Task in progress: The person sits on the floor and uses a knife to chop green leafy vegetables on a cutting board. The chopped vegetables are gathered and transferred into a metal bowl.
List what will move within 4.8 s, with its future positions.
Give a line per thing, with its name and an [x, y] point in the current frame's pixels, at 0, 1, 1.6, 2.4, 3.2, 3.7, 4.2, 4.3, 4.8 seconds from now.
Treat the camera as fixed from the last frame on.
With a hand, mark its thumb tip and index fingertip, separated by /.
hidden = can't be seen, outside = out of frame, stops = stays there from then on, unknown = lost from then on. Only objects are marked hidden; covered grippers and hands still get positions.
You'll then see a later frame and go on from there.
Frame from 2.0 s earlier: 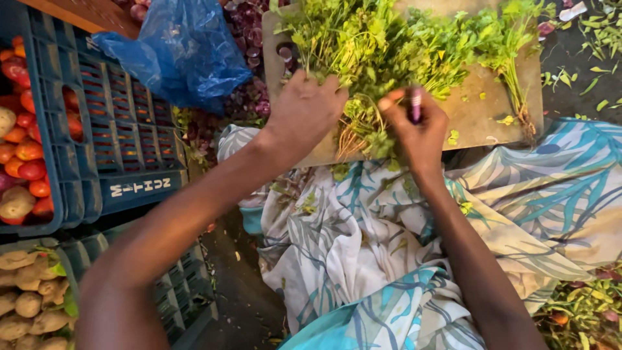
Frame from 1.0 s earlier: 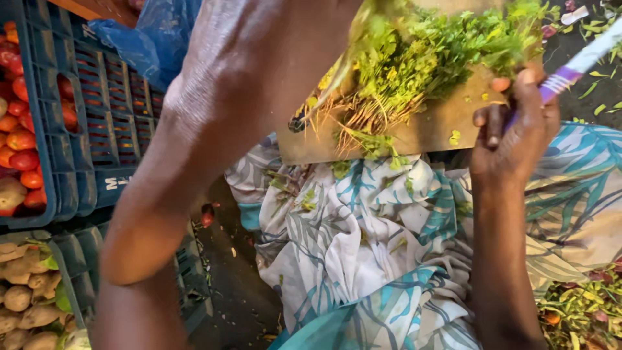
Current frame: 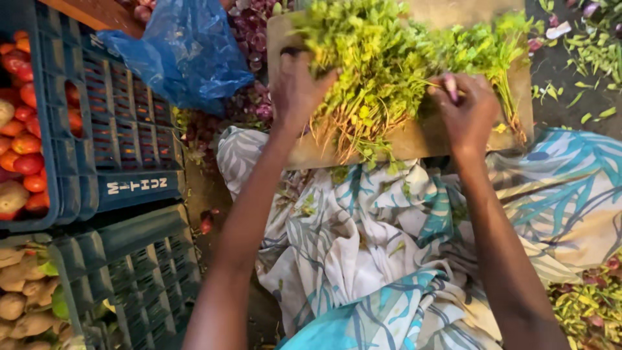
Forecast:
purple-handled knife: [450, 86] [490, 83] [355, 29] [419, 62] [393, 88] [365, 65] [372, 77] [378, 85] [378, 89]
large bunch of coriander: [374, 68] [404, 74] [397, 75] [410, 64] [412, 63] [398, 56] [394, 58] [400, 60] [401, 57]
left hand: [337, 70]/[308, 57] [358, 100]/[384, 53] [382, 120]/[353, 58] [364, 88]/[364, 68] [361, 103]/[354, 66] [348, 97]/[340, 63] [349, 97]/[341, 65] [349, 97]/[342, 67] [347, 91]/[341, 62]
right hand: [434, 88]/[442, 76] [464, 100]/[464, 81] [369, 45]/[360, 25] [418, 94]/[425, 70] [398, 111]/[400, 78] [391, 117]/[372, 75] [392, 115]/[374, 78] [399, 123]/[379, 87] [402, 135]/[385, 97]

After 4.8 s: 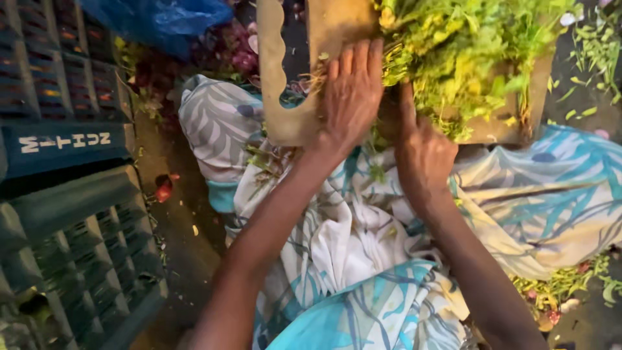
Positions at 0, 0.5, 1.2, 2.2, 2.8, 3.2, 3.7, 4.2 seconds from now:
purple-handled knife: [404, 80] [404, 108] [446, 115] [430, 103] [412, 106] [447, 109] [416, 108] [439, 102]
large bunch of coriander: [442, 51] [436, 60] [448, 74] [442, 66] [440, 70] [454, 69] stops
coriander root ends and stalks: hidden hidden [344, 107] [307, 110] [307, 110] [307, 110] [360, 116] [330, 126]
left hand: [371, 75]/[373, 40] [369, 86]/[370, 58] [358, 131]/[332, 89] [395, 131]/[392, 114] [394, 120]/[394, 120] [315, 217]/[318, 194] [359, 140]/[339, 78] [316, 136]/[318, 122]
right hand: [417, 134]/[412, 91] [409, 130]/[411, 102] [433, 168]/[446, 134] [430, 152]/[442, 118] [426, 149]/[424, 115] [456, 146]/[461, 113] [430, 153]/[429, 117] [447, 128]/[445, 103]

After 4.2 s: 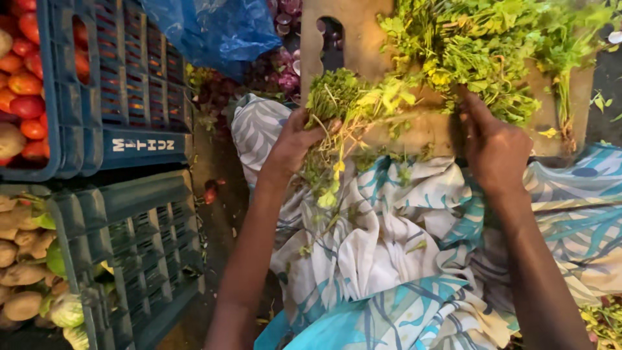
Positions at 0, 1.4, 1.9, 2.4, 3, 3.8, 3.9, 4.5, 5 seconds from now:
purple-handled knife: [455, 89] [587, 95] [528, 79] [571, 84] [605, 88] outside [618, 92] [470, 248] [470, 248]
large bunch of coriander: [466, 51] [466, 51] [482, 52] [489, 63] [536, 50] [555, 57] [544, 39] stops
coriander root ends and stalks: [345, 112] [289, 244] stops
left hand: [334, 127]/[335, 114] [311, 100]/[307, 79] [518, 70]/[517, 7] [453, 129]/[506, 27] [488, 22]/[496, 5] [548, 14]/outside outside [481, 110]/[502, 106] [253, 226]/[265, 182]
right hand: [464, 115]/[462, 90] [547, 130]/[561, 119] [489, 113]/[505, 98] [520, 114]/[547, 96] [536, 95]/[577, 74] [595, 69]/[589, 50] [568, 112]/[566, 110] [440, 150]/[423, 157] [560, 162]/[568, 153]

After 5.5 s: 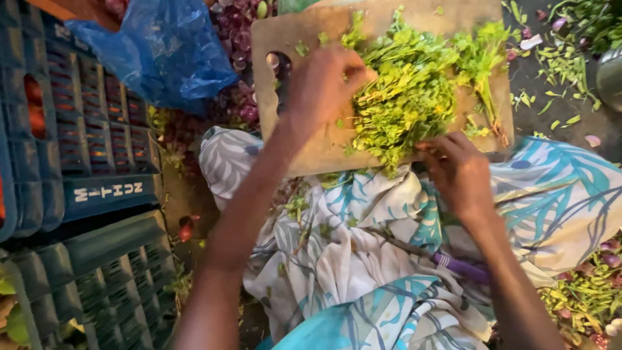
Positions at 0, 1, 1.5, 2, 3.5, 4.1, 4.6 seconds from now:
purple-handled knife: [433, 257] [433, 257] [433, 257] [433, 257] hidden hidden [499, 179]
large bunch of coriander: [403, 89] [405, 81] [399, 71] [408, 75] [404, 65] [409, 72] [402, 71]
left hand: [365, 77]/[356, 68] [201, 144]/[200, 143] [317, 123]/[306, 119] [100, 201]/[68, 184] [422, 80]/[411, 22] [399, 78]/[417, 41] [390, 83]/[409, 46]
right hand: [421, 160]/[422, 147] [452, 59]/[454, 54] [392, 104]/[387, 87] [389, 175]/[369, 154] [401, 109]/[403, 91] [433, 246]/[435, 234] [494, 205]/[494, 197]

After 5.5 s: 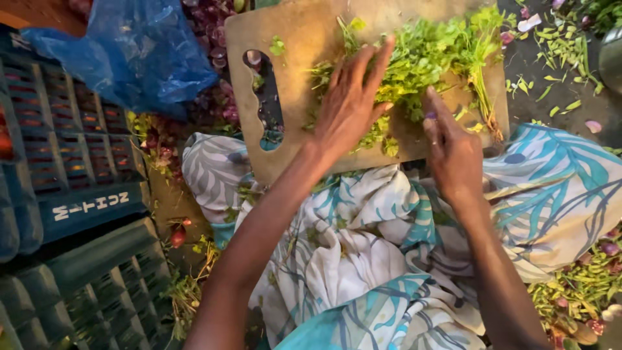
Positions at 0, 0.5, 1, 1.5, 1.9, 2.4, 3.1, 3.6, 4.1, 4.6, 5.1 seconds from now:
purple-handled knife: [429, 102] [385, 81] [428, 100] [363, 67] [380, 100] [356, 61] [390, 105] [382, 110] [357, 68] [365, 111] [372, 85]
left hand: [384, 102]/[382, 41] [362, 93]/[366, 56] [384, 108]/[355, 34] [349, 95]/[351, 57] [348, 97]/[352, 57] [350, 92]/[341, 57] [336, 69]/[336, 55] [370, 124]/[352, 72] [345, 113]/[354, 90] [348, 103]/[350, 77] [345, 108]/[348, 88]
right hand: [428, 118]/[432, 85] [397, 141]/[394, 97] [434, 132]/[442, 98] [387, 117]/[378, 74] [390, 132]/[394, 98] [373, 103]/[372, 62] [407, 131]/[409, 100] [390, 140]/[396, 108] [373, 108]/[372, 71] [385, 160]/[375, 119] [388, 120]/[392, 83]

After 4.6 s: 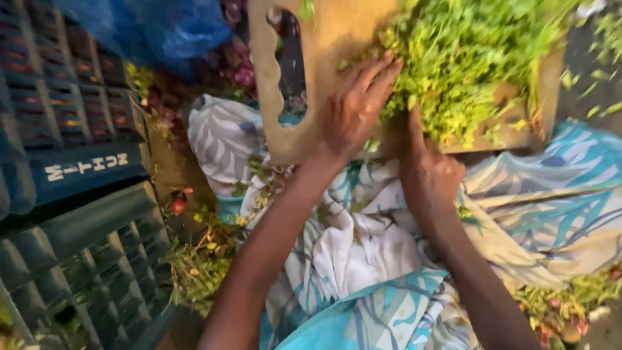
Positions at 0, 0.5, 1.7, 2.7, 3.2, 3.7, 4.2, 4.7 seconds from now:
purple-handled knife: [412, 99] [434, 65] [401, 55] [499, 116] [406, 58] [410, 93] [417, 66] [397, 123]
large bunch of coriander: [452, 63] [452, 58] [453, 65] [447, 87] [459, 68] [451, 67] [454, 64] [446, 84]
left hand: [388, 88]/[398, 58] [385, 92]/[394, 70] [382, 88]/[384, 82] [413, 153]/[409, 95] [381, 89]/[392, 63] [382, 75]/[386, 63] [380, 100]/[377, 72] [376, 90]/[373, 90]
right hand: [416, 154]/[415, 109] [433, 112]/[448, 71] [400, 100]/[409, 59] [491, 152]/[506, 114] [399, 106]/[416, 68] [412, 141]/[414, 102] [416, 115]/[430, 76] [405, 165]/[402, 123]

